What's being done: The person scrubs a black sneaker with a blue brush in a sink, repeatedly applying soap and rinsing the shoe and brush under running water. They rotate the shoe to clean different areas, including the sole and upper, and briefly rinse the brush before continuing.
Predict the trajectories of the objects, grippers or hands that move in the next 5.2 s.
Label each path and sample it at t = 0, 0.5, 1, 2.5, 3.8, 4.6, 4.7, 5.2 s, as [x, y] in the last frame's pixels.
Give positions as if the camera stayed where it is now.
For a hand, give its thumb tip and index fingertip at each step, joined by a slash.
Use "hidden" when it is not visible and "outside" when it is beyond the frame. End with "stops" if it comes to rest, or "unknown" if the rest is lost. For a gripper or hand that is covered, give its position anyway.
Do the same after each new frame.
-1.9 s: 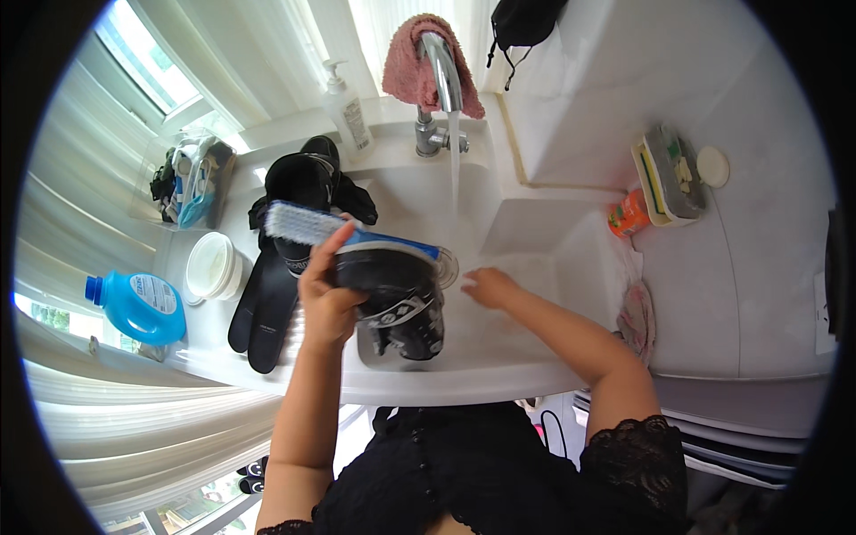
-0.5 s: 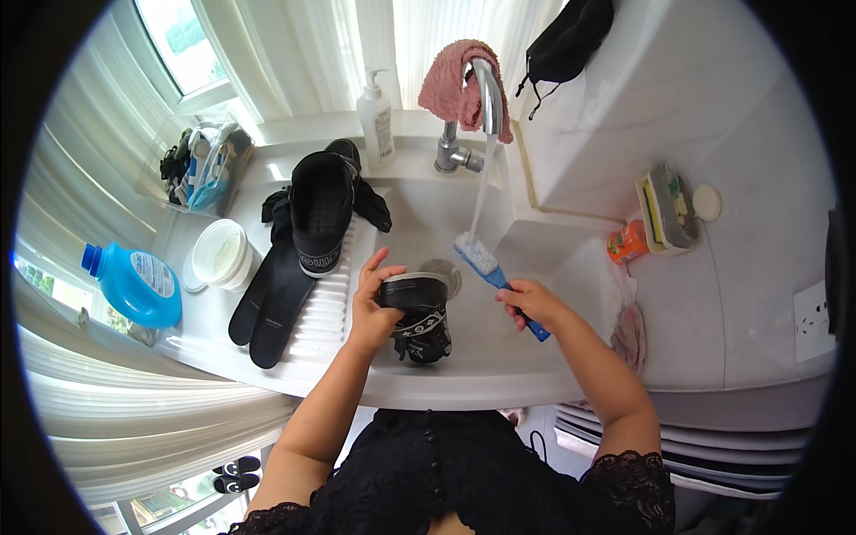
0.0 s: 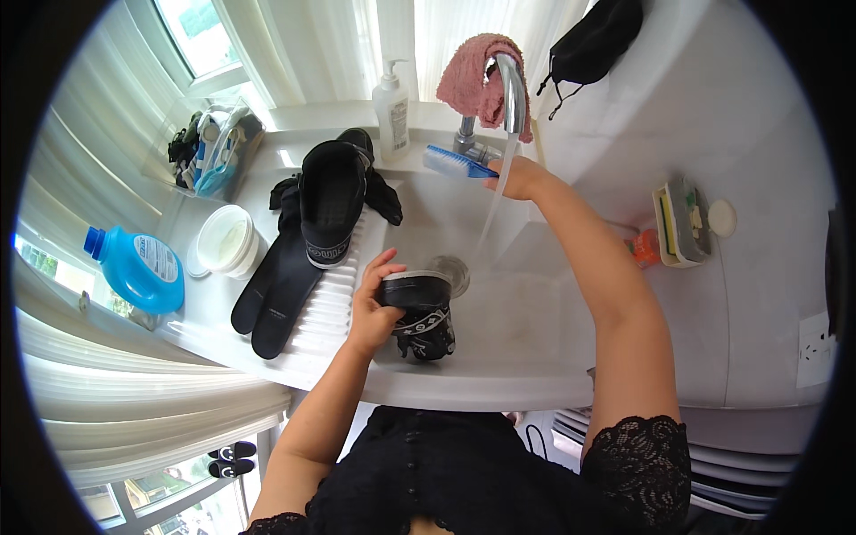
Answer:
black sneaker with white patterned strap: [421, 314] [425, 306] [422, 296] [457, 293] [439, 279] [449, 272] stops
blue scrub brush: [476, 169] [476, 280] [462, 298] [476, 248] [472, 282] [467, 295] [472, 298] [465, 289]
left hand: [397, 313]/[403, 270] [399, 299]/[387, 253] [393, 277]/[381, 237] [437, 264]/[439, 226] [439, 291]/[446, 301] [451, 292]/[452, 292] stops
right hand: [487, 181]/[490, 172] [489, 300]/[484, 278] [475, 322]/[472, 299] [492, 292]/[483, 262] [494, 305]/[484, 283] [468, 307]/[468, 293] [474, 307]/[474, 294] [461, 294]/[466, 285]

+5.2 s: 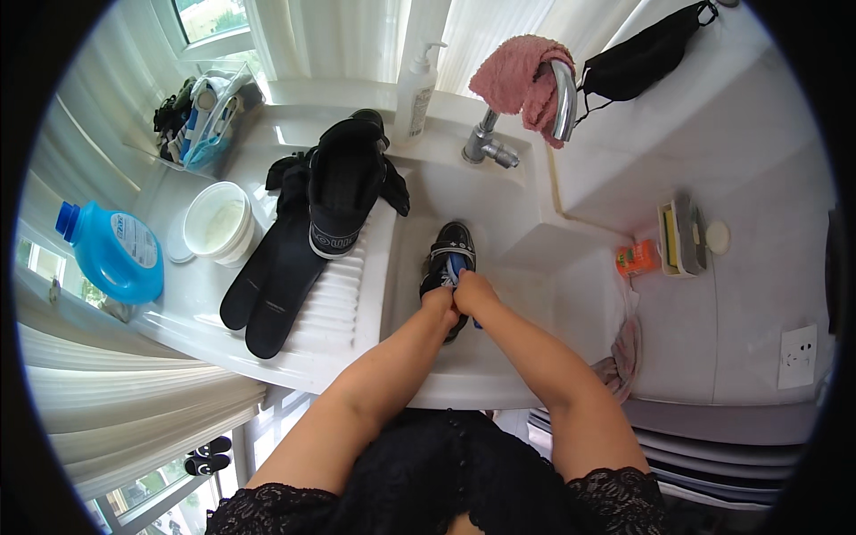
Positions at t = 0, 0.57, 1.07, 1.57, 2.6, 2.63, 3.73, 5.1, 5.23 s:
black sneaker with white patterned strap: [448, 267] [445, 269] [443, 275] [444, 272] [440, 256] [445, 257] [455, 258] [454, 321] [452, 318]
blue scrub brush: [463, 284] [465, 294] [492, 295] [469, 297] [479, 277] [488, 264] [504, 295] [476, 305] [487, 300]
left hand: [447, 288]/[449, 284] [440, 294]/[444, 286] [436, 277]/[437, 274] [441, 259]/[453, 274] [431, 254]/[428, 251] [434, 255]/[431, 251] [441, 267]/[442, 259] [446, 309]/[442, 311] [442, 298]/[444, 302]
right hand: [460, 288]/[463, 279] [468, 304]/[461, 290] [494, 304]/[488, 286] [473, 306]/[471, 291] [492, 311]/[487, 275] [495, 296]/[493, 260] [509, 324]/[512, 295] [489, 325]/[482, 304] [496, 322]/[488, 300]

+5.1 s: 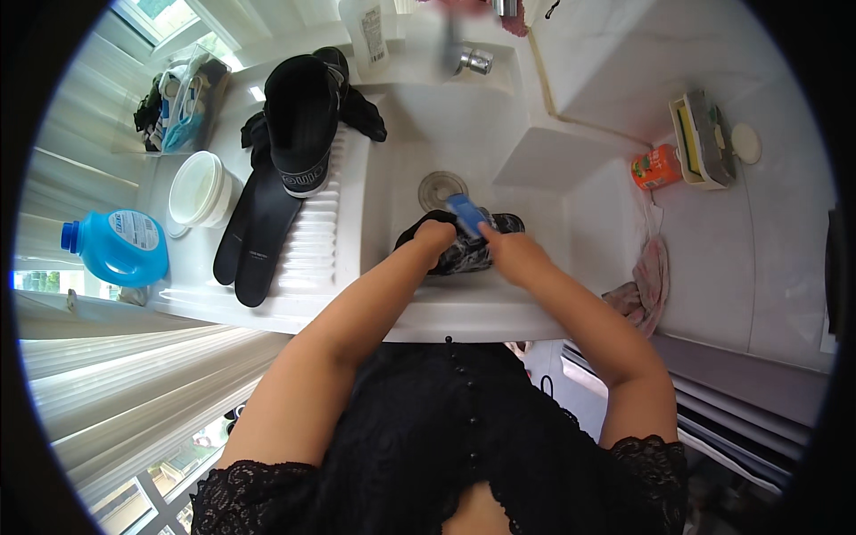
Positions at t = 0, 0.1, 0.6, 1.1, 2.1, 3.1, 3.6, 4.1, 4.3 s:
black sneaker with white patterned strap: [461, 247] [459, 244] [470, 244] [424, 199] [438, 206] stops
blue scrub brush: [479, 227] [490, 221] [466, 238] [484, 209] [449, 208] [455, 213] [453, 204] [498, 210] [473, 215]
left hand: [451, 236]/[449, 238] [445, 223]/[450, 228] [445, 211]/[458, 217] [445, 207]/[444, 204] [444, 217]/[447, 211] [447, 216]/[442, 213] [441, 213]/[438, 212] stops
right hand: [494, 248]/[485, 226] [502, 245]/[492, 220] [484, 261]/[478, 236] [485, 226]/[482, 207] [461, 231]/[457, 207] [464, 242]/[463, 215] [459, 233]/[461, 201] [499, 226]/[507, 223] [477, 226]/[483, 241]

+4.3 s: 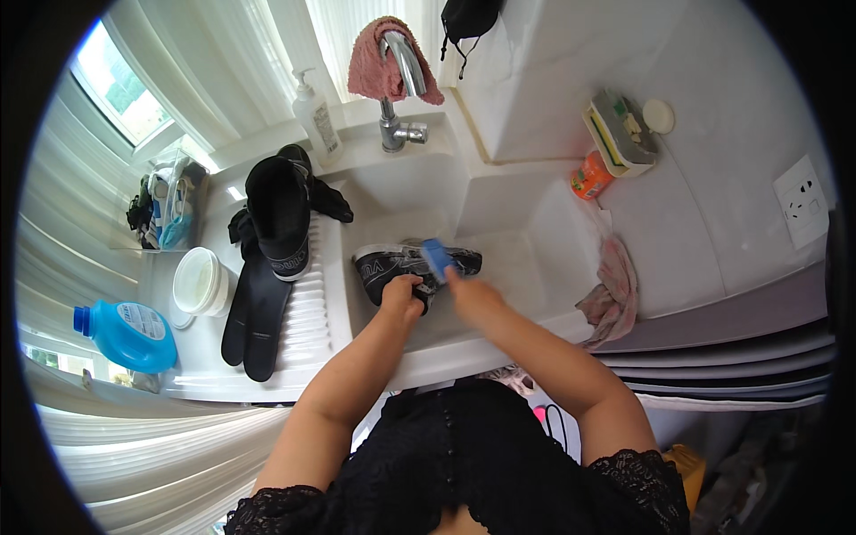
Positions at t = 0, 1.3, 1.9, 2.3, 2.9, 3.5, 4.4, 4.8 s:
black sneaker with white patterned strap: [412, 269] [415, 269] [421, 274] [435, 268] [439, 264] [404, 263] [417, 267] [421, 269]
blue scrub brush: [445, 270] [456, 270] [484, 266] [428, 277] [445, 264] [446, 271] [471, 254] [469, 240]
left hand: [417, 277]/[414, 272] [422, 277]/[417, 269] [418, 263]/[426, 260] [398, 266]/[407, 258] [407, 266]/[423, 260] [376, 278]/[389, 265] [388, 285]/[404, 272] [391, 288]/[406, 277]
right hand: [450, 278]/[460, 291] [468, 287]/[463, 270] [481, 285]/[474, 268] [448, 302]/[430, 277] [468, 289]/[453, 262] [478, 301]/[454, 271] [500, 280]/[477, 256] [493, 268]/[475, 244]

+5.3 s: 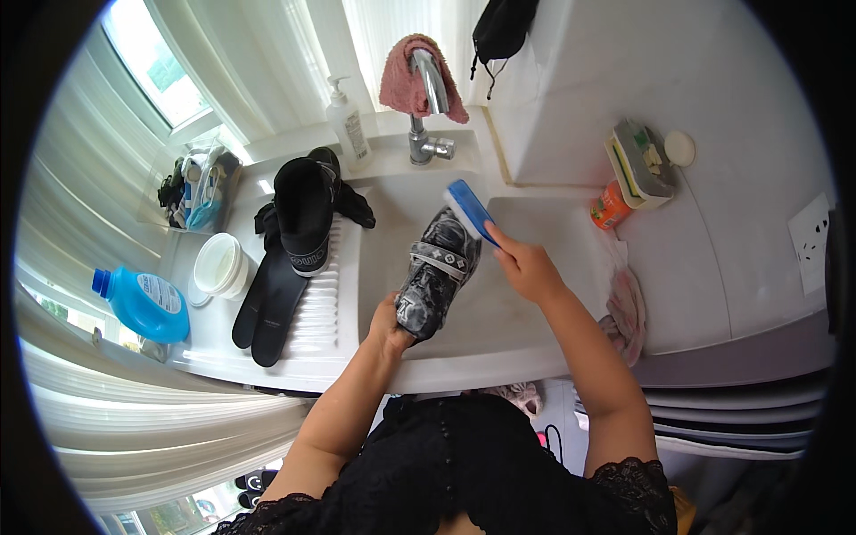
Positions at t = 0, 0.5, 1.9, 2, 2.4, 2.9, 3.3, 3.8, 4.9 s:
black sneaker with white patterned strap: [439, 273] [447, 291] [432, 300] [430, 298] [420, 295] [417, 292] [411, 295] [430, 285] [466, 280]
blue scrub brush: [483, 225] [464, 208] [448, 263] [472, 272] [449, 276] [461, 286] [454, 290] [448, 257] [485, 247]
left hand: [404, 294]/[424, 285] [416, 302]/[429, 303] [431, 269]/[421, 242] [428, 259]/[418, 242] [396, 241]/[391, 236] [390, 241]/[388, 238] [374, 243]/[373, 237] [418, 262]/[402, 231] [465, 270]/[438, 222]
right hand: [498, 253]/[490, 224] [469, 262]/[467, 198] [467, 290]/[458, 262] [481, 292]/[475, 266] [458, 295]/[455, 272] [465, 302]/[461, 281] [456, 302]/[452, 286] [458, 281]/[454, 257] [500, 283]/[493, 251]

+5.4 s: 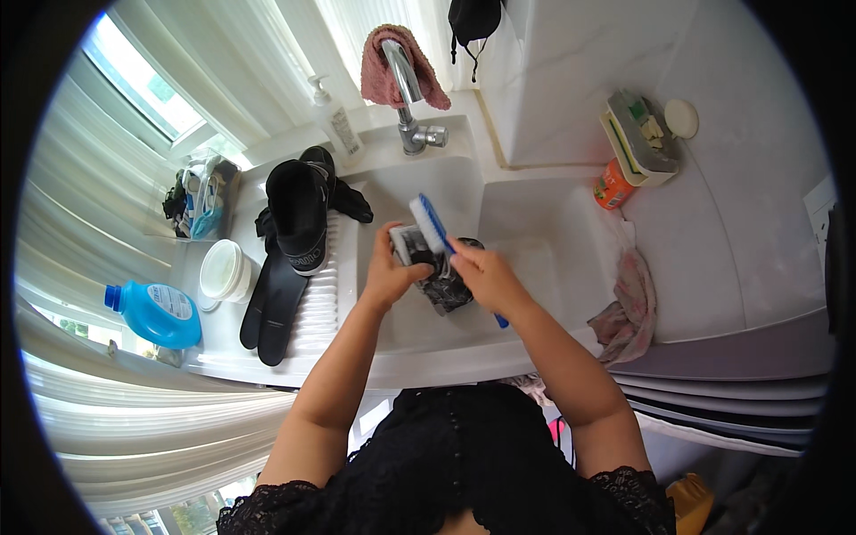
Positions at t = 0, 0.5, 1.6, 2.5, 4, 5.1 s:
black sneaker with white patterned strap: [441, 272] [423, 273] [427, 262] [439, 273] [457, 270] [449, 268]
blue scrub brush: [447, 245] [425, 291] [460, 252] [471, 251] [453, 262] [464, 290]
left hand: [427, 269]/[402, 226] [397, 288]/[372, 247] [407, 217]/[398, 203] [416, 257]/[422, 261] [444, 279]/[454, 281] [444, 274]/[449, 276]
right hand: [455, 261]/[450, 239] [435, 313]/[429, 287] [453, 289]/[466, 247] [468, 264]/[469, 246] [456, 283]/[457, 265] [485, 310]/[478, 289]

